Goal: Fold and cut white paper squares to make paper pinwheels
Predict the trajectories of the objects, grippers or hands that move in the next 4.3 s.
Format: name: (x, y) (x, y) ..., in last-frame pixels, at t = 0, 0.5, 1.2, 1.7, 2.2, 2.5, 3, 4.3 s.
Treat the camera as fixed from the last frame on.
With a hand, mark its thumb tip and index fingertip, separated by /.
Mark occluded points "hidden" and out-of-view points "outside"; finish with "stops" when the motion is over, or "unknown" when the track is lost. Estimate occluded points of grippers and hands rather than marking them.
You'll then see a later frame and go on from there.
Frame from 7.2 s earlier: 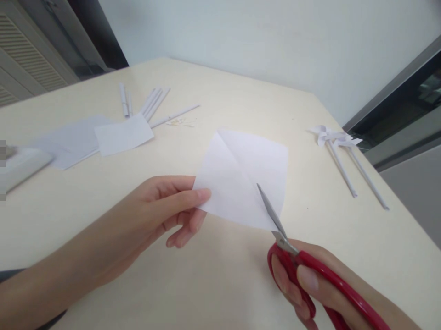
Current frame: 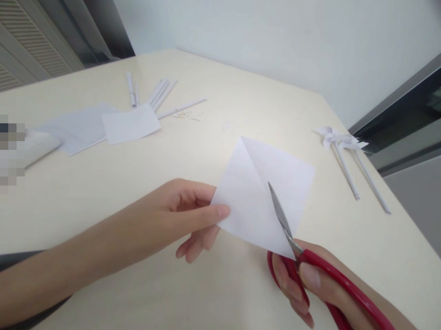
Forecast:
right hand: (295, 258)/(292, 290) (290, 262)/(297, 303) (292, 255)/(285, 286) (287, 256)/(299, 293) (289, 248)/(296, 289) (287, 259)/(295, 293) (283, 256)/(293, 291) (286, 257)/(297, 296)

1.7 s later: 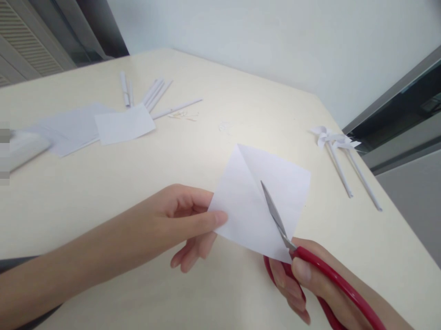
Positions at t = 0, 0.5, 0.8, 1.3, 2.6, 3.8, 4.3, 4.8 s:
creased white paper square: (261, 199) (260, 199) (264, 199) (266, 197) (266, 197) (220, 127) (251, 264) (246, 247)
red-handled scissors: (292, 250) (292, 250) (292, 251) (292, 250) (292, 250) (280, 264) (304, 245) (325, 227)
left hand: (233, 218)/(206, 253) (232, 217)/(205, 252) (233, 219)/(204, 252) (233, 218)/(204, 252) (235, 223)/(206, 253) (187, 165)/(162, 194) (211, 237)/(190, 257) unknown
right hand: (284, 256)/(295, 292) (285, 248)/(292, 288) (283, 259)/(292, 292) (280, 256)/(289, 290) (283, 257)/(294, 295) (281, 282)/(286, 311) unknown

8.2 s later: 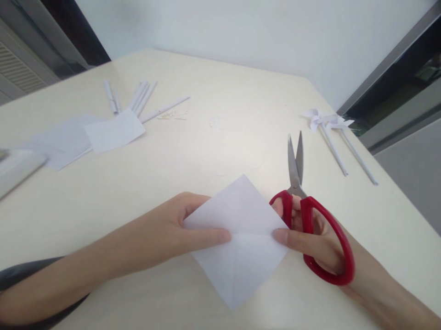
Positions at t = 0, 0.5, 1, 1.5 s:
creased white paper square: (238, 237) (247, 238) (256, 234) (251, 241)
red-handled scissors: (300, 201) (308, 193) stops
left hand: (229, 244)/(239, 234) (229, 243)/(232, 253) (234, 240)/(236, 256) (236, 238)/(227, 263)
right hand: (270, 231)/(278, 226) (278, 219)/(288, 220) (282, 213)/(290, 216) (278, 217)/(286, 218)

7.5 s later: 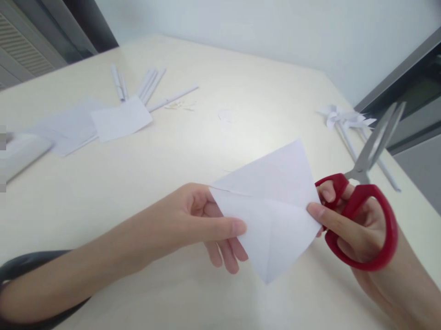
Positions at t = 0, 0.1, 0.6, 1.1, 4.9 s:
creased white paper square: (272, 205) (268, 207) (255, 184) (250, 177) (231, 161)
red-handled scissors: (356, 184) (352, 187) (384, 177) (368, 237) (288, 259)
left hand: (251, 241)/(252, 256) (254, 234)/(253, 265) (245, 219)/(243, 235) (244, 213)/(240, 235) (245, 205)/(239, 252)
right hand: (307, 203)/(326, 209) (303, 202)/(320, 206) (402, 182)/(351, 203) (319, 246)/(328, 255) (317, 271)/(275, 315)

